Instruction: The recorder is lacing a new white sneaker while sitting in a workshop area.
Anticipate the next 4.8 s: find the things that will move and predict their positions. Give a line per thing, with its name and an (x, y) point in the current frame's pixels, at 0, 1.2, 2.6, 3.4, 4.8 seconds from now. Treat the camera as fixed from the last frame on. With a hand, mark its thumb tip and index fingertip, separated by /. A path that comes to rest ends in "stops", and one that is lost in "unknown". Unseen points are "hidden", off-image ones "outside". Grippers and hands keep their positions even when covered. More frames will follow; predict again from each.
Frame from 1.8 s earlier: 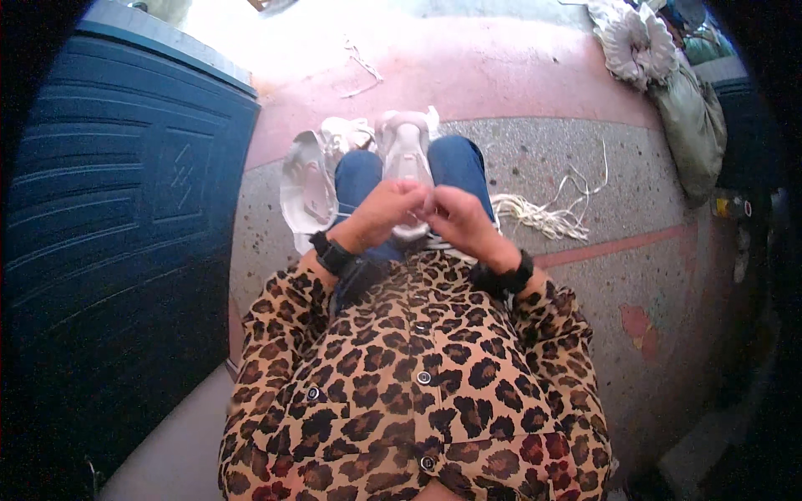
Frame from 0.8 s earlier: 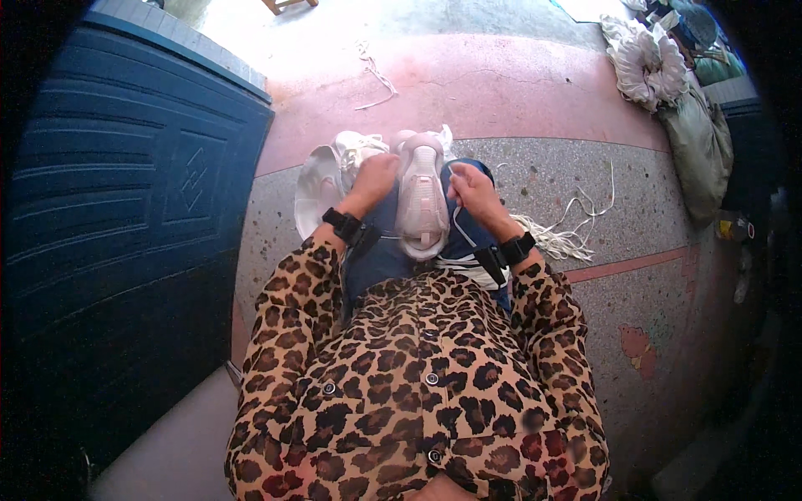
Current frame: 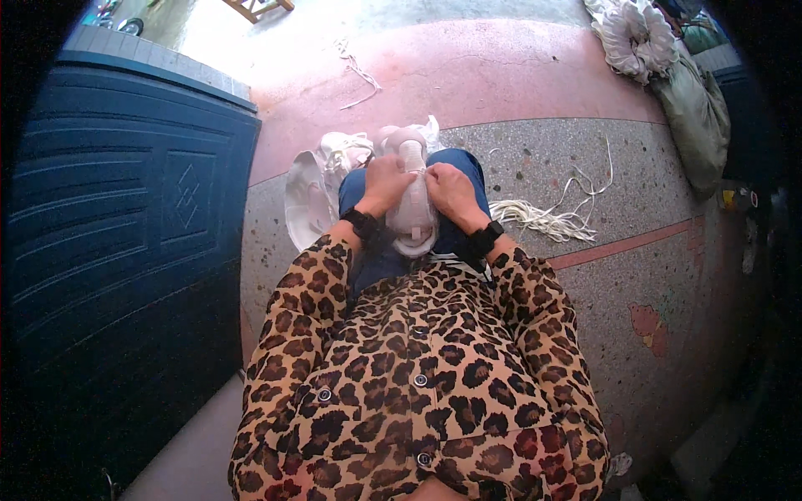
flat white shoelace: (422, 173) (411, 167) (405, 171) (429, 168) (425, 166)
left hand: (416, 174)/(403, 173) (407, 177)/(395, 161) (95, 277)/(97, 273) (412, 184)/(413, 189) (416, 178)/(416, 173)
right hand: (428, 175)/(430, 175) (420, 173)/(419, 170) (496, 226)/(492, 207) (478, 174)/(477, 175) (425, 185)/(430, 180)

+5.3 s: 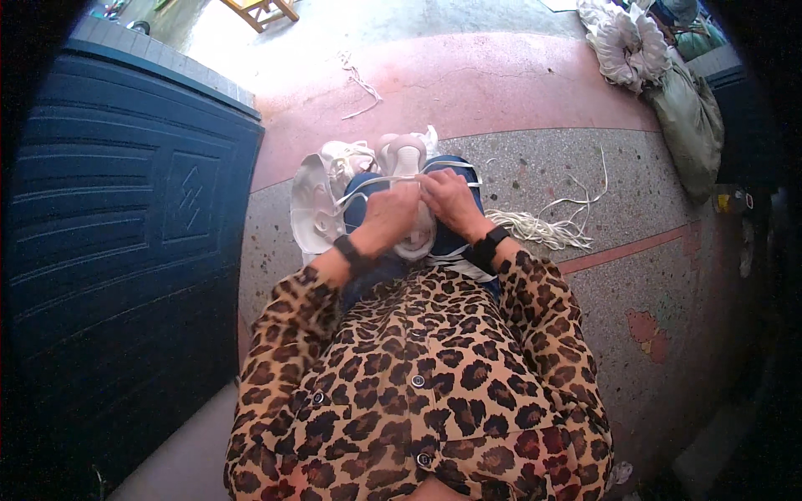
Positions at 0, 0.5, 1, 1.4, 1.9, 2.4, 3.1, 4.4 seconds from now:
flat white shoelace: (410, 178) (429, 184) (426, 197) (449, 222) (397, 184) (401, 175) (401, 175) (408, 183)
left hand: (413, 198)/(408, 196) (377, 190)/(382, 193) (422, 167)/(415, 167) (423, 168)/(415, 167) (389, 198)/(390, 204) (391, 185)/(391, 185) (405, 195)/(397, 191) (462, 229)/(465, 221)
right hand: (427, 196)/(423, 187) (709, 216)/(709, 222) (424, 210)/(435, 215) (485, 281)/(495, 285) (409, 185)/(408, 175) (410, 172)/(419, 172) (413, 186)/(418, 192) (451, 170)/(445, 178)

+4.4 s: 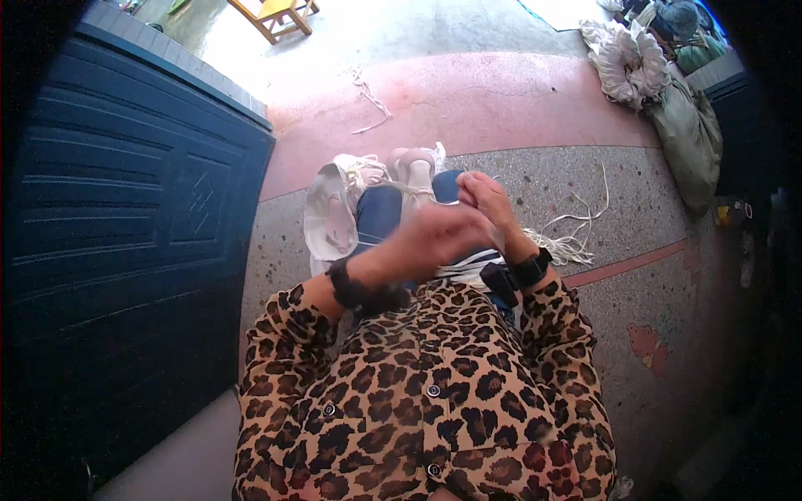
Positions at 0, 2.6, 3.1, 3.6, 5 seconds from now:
white and pale pink sneaker: (417, 194) (420, 210) (422, 211) (421, 211) (420, 218)
flat white shoelace: (422, 193) hidden hidden (469, 169) (415, 205)
left hand: (474, 236)/(476, 229) (399, 179)/(403, 178) (419, 171)/(416, 166) (428, 171)/(426, 163) (316, 204)/(321, 200)

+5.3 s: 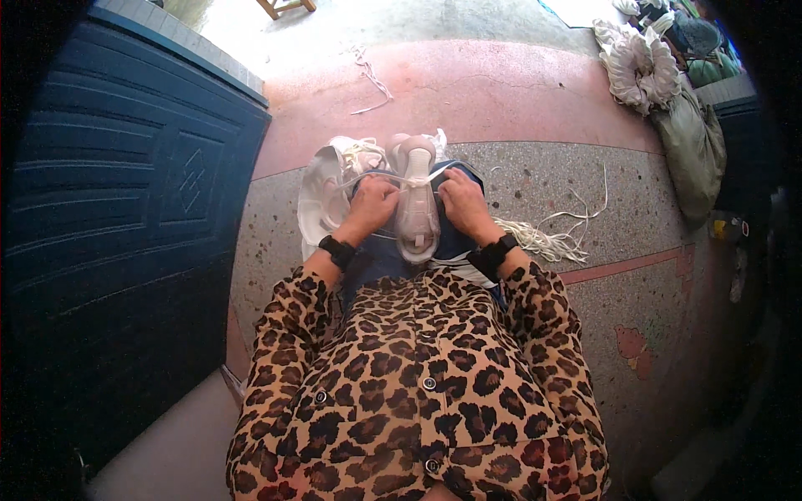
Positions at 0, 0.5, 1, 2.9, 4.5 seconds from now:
left hand: (396, 193)/(397, 194) (394, 194)/(393, 194) (405, 195)/(401, 192) (412, 169)/(415, 163) (437, 188)/(443, 174)

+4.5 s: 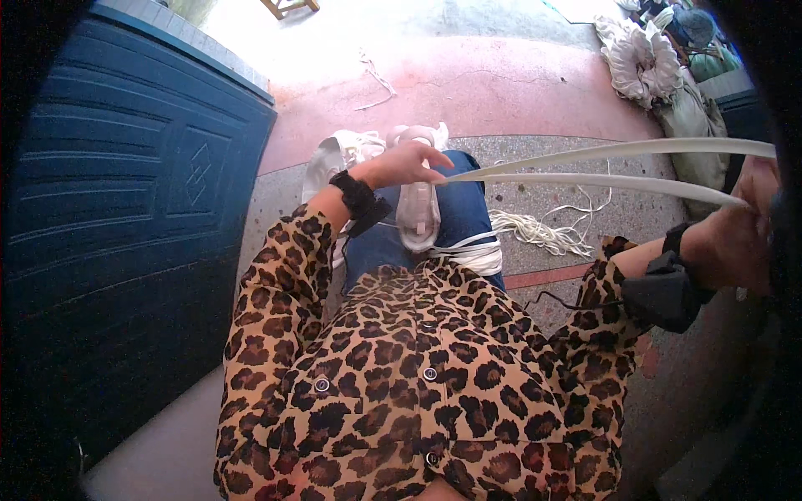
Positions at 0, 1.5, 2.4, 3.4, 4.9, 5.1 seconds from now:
flat white shoelace: hidden (418, 175) (420, 176) (419, 178) (440, 184) (418, 181)
left hand: (438, 181)/(444, 167) (398, 187)/(403, 194) (396, 191)/(395, 193) (401, 194)/(400, 191) (403, 173)/(404, 160) (399, 175)/(401, 161)

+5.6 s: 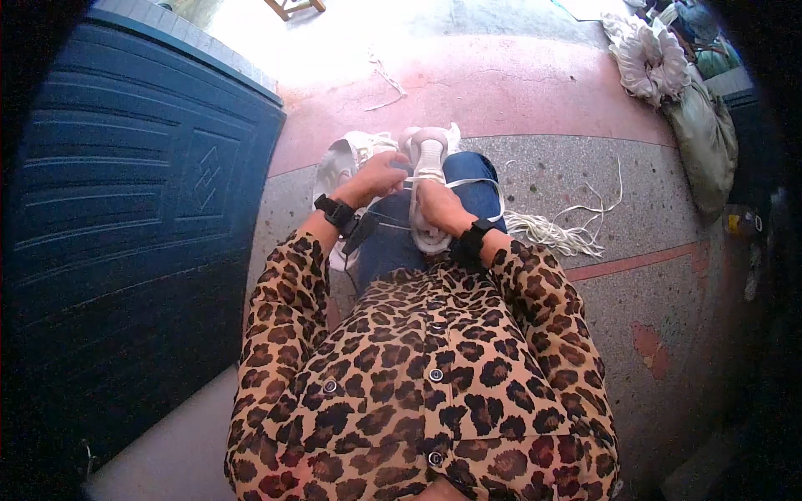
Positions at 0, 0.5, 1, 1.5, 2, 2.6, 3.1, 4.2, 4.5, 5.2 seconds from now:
flat white shoelace: (430, 178) (448, 188) (462, 192) (430, 189) stops
left hand: (406, 177)/(409, 164) (411, 180)/(416, 172) (429, 190)/(429, 190) (302, 109)/(311, 121) (362, 176)/(367, 178) (422, 200)/(419, 203) (423, 197)/(422, 198) (423, 196)/(426, 206) (424, 197)/(429, 202) (425, 197)/(430, 198)
right hand: (424, 198)/(423, 199) (613, 213)/(613, 201) (710, 214)/(715, 198) (548, 163)/(543, 151) (451, 201)/(454, 201) (450, 197)/(457, 200) (441, 200)/(445, 204) (464, 193)/(464, 195) (451, 198)/(453, 199) (442, 198)/(445, 201)

